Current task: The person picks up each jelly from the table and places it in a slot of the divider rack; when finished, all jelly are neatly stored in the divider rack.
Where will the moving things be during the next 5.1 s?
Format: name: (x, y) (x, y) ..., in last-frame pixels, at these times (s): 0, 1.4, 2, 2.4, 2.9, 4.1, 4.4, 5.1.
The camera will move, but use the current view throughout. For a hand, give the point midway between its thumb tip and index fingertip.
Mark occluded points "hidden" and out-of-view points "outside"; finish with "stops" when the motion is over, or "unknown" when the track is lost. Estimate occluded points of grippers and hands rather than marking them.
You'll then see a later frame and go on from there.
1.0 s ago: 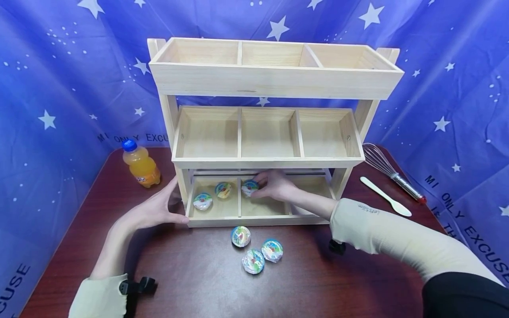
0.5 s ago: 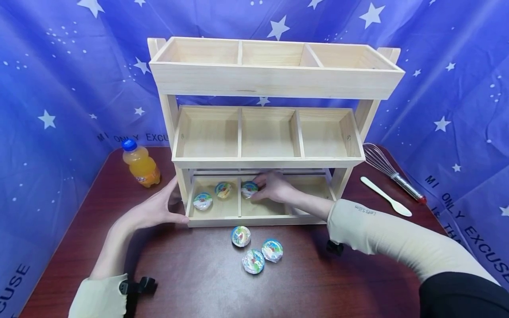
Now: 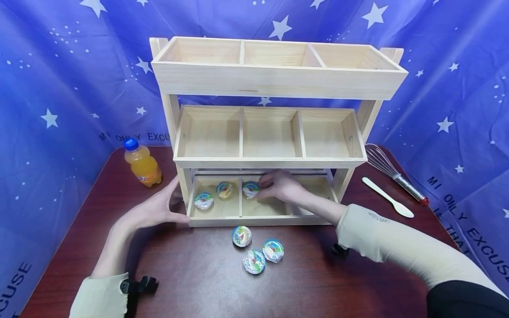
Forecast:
jelly cup with colorful lid: (274, 250) (274, 250) (274, 250) (274, 250) (274, 250) (279, 242) (279, 234) (279, 209)
right hand: (260, 191) (270, 225) (273, 252) (275, 257) (277, 259) (281, 249) (282, 240) (281, 212)

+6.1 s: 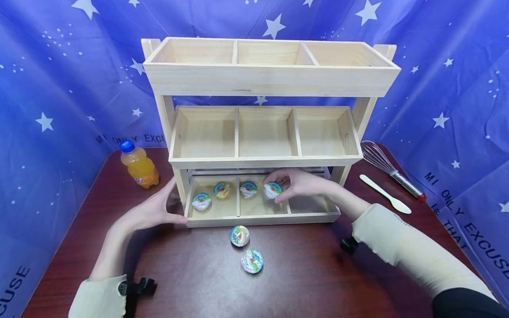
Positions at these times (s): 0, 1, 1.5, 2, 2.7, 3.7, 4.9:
right hand: (273, 194) (269, 201) (270, 204) (268, 201) (271, 195) (259, 236) (257, 261)

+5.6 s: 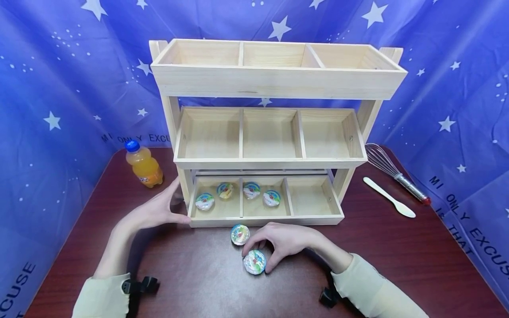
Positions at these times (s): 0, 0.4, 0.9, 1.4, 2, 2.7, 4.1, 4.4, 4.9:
jelly cup with colorful lid: (254, 261) (255, 261) (257, 257) (267, 237) (290, 211) (300, 191) stops
right hand: (258, 267) (259, 267) (261, 263) (270, 242) (292, 216) (304, 195) (301, 196) (302, 193) (298, 182)

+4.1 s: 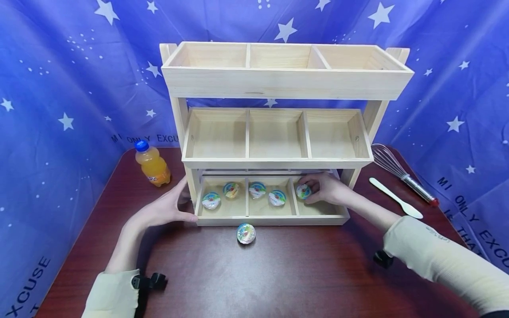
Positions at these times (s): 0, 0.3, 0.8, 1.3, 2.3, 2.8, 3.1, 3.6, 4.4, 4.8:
yellow jelly cup with colorful lid: (246, 233) (246, 233) (246, 233) (246, 233) (246, 233) (246, 233) (245, 234) (243, 237) (248, 240) (260, 236)
right hand: (306, 196) (307, 193) (303, 182) (286, 185) (257, 232) (252, 239) (249, 244) (244, 243) (249, 246) (261, 243)

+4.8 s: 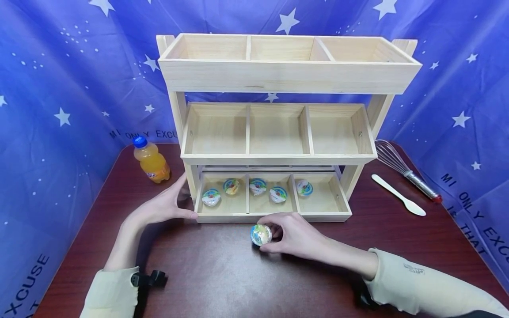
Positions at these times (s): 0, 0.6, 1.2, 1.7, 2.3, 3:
yellow jelly cup with colorful lid: (261, 234) (282, 223) (301, 206) (317, 195) (327, 192) (321, 199)
right hand: (262, 241) (283, 227) (304, 210) (321, 199) (331, 194) (325, 202)

